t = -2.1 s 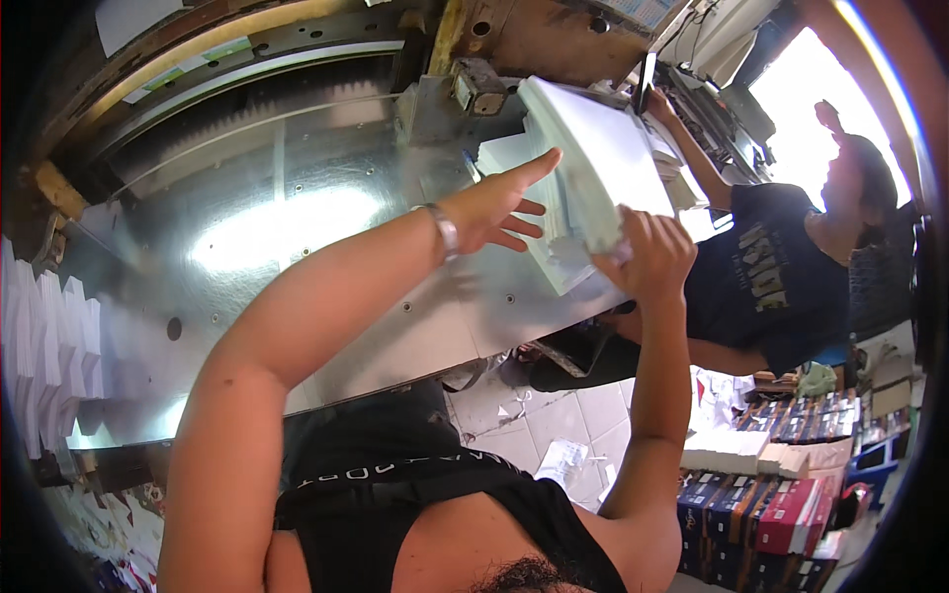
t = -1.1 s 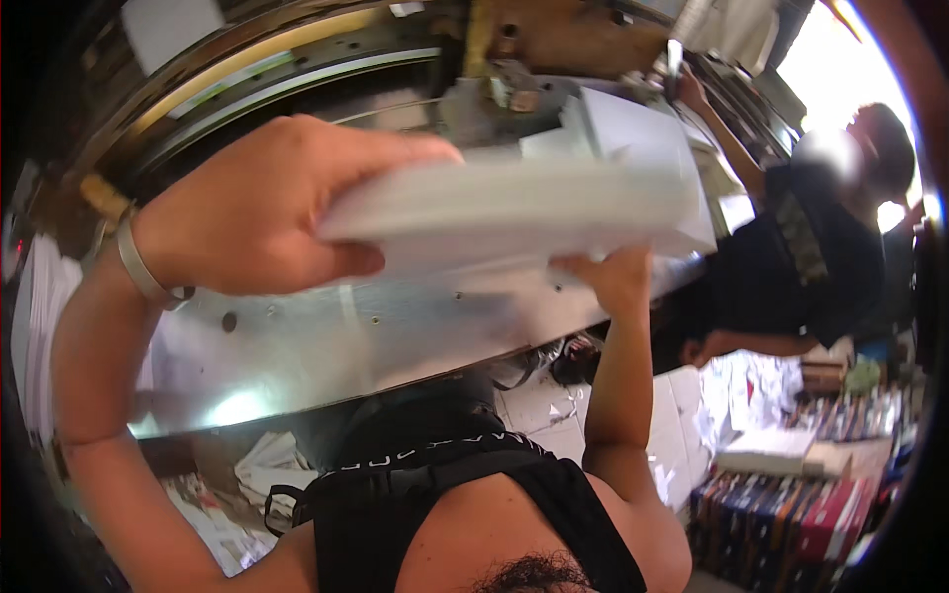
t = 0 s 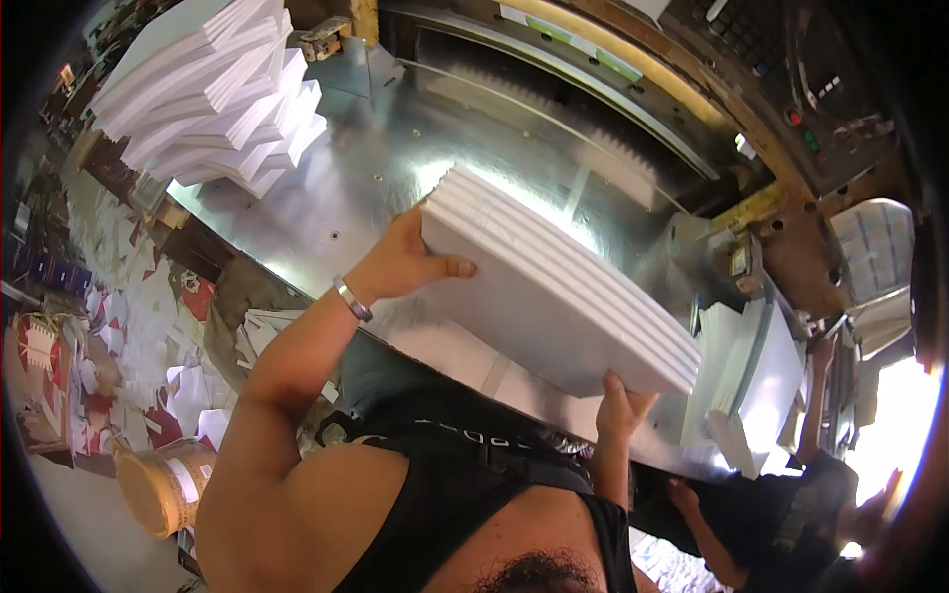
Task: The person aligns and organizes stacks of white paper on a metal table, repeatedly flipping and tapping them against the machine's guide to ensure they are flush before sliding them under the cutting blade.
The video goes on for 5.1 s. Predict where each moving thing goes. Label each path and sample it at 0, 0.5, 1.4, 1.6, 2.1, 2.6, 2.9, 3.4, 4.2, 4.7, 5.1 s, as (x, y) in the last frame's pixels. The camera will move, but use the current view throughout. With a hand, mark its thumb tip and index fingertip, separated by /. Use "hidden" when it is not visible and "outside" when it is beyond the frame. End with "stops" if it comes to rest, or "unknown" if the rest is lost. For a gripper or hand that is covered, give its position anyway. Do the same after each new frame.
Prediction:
stack of white paper: (552, 294) (544, 298) (549, 295) (553, 298) (521, 296) (518, 297) (538, 301) (522, 302) (513, 286) (519, 285) (535, 180)
left hand: (470, 265)/(466, 196) (456, 298)/(454, 246) (449, 284)/(447, 253) (449, 283)/(448, 261) (424, 274)/(420, 247) (413, 271)/(411, 242) (426, 279)/(425, 273) (419, 282)/(420, 266) (387, 283)/(394, 263) (423, 269)/(417, 257) (468, 164)/(444, 138)
right hand: (600, 366)/(630, 344) (574, 368)/(603, 352) (589, 372)/(613, 356) (589, 375)/(613, 359) (563, 367)/(591, 348) (569, 368)/(586, 355) (581, 378)/(585, 368) (572, 375)/(578, 368) (560, 389)/(579, 368) (570, 367)/(577, 353) (602, 252)/(600, 253)

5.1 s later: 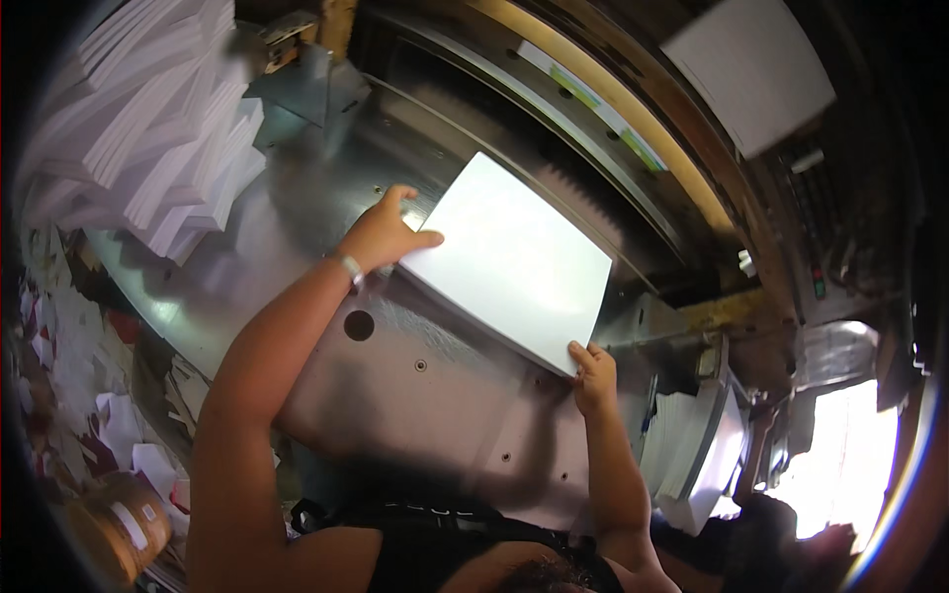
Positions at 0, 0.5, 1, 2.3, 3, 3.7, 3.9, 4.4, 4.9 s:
stack of white paper: (512, 259) (494, 155) (497, 130) (456, 103) (470, 98) (464, 98) (437, 106) (450, 95) (443, 100)
left hand: (439, 237)/(411, 193) (447, 127)/(414, 92) (447, 82)/(412, 58) (500, 118)/(443, 114) (489, 110)/(446, 113) stops
right hand: (571, 341)/(567, 338) (568, 217)/(565, 218) (566, 167)/(562, 172) (557, 149)/(551, 150) (555, 144)/(551, 149) (560, 140)/(554, 148) (567, 133)/(575, 143) (491, 73)/(505, 58) (468, 84)/(499, 67)

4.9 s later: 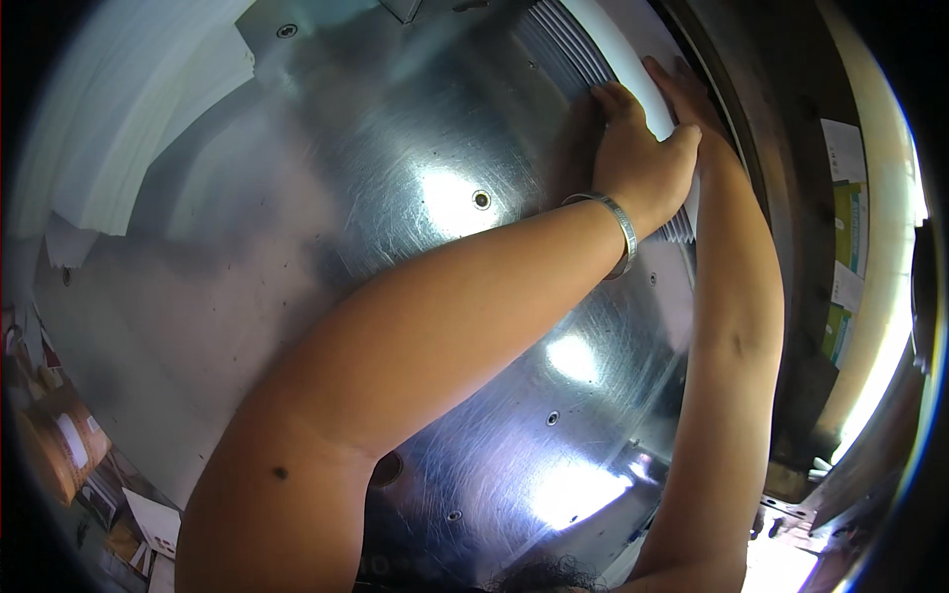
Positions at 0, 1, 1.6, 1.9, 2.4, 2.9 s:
stack of white paper: (626, 67) (648, 69) (680, 138) (685, 146) (722, 226) (722, 226)
left hand: (695, 123)/(611, 89) (688, 120)/(622, 94) (604, 60)/(606, 74) (626, 118)/(597, 63) (501, 372)/(548, 308) (478, 397)/(518, 331)
right hand: (647, 59)/(680, 57) (663, 168)/(678, 143) (527, 490)/(596, 452) (524, 479)/(598, 439) (583, 546)/(625, 516) outside

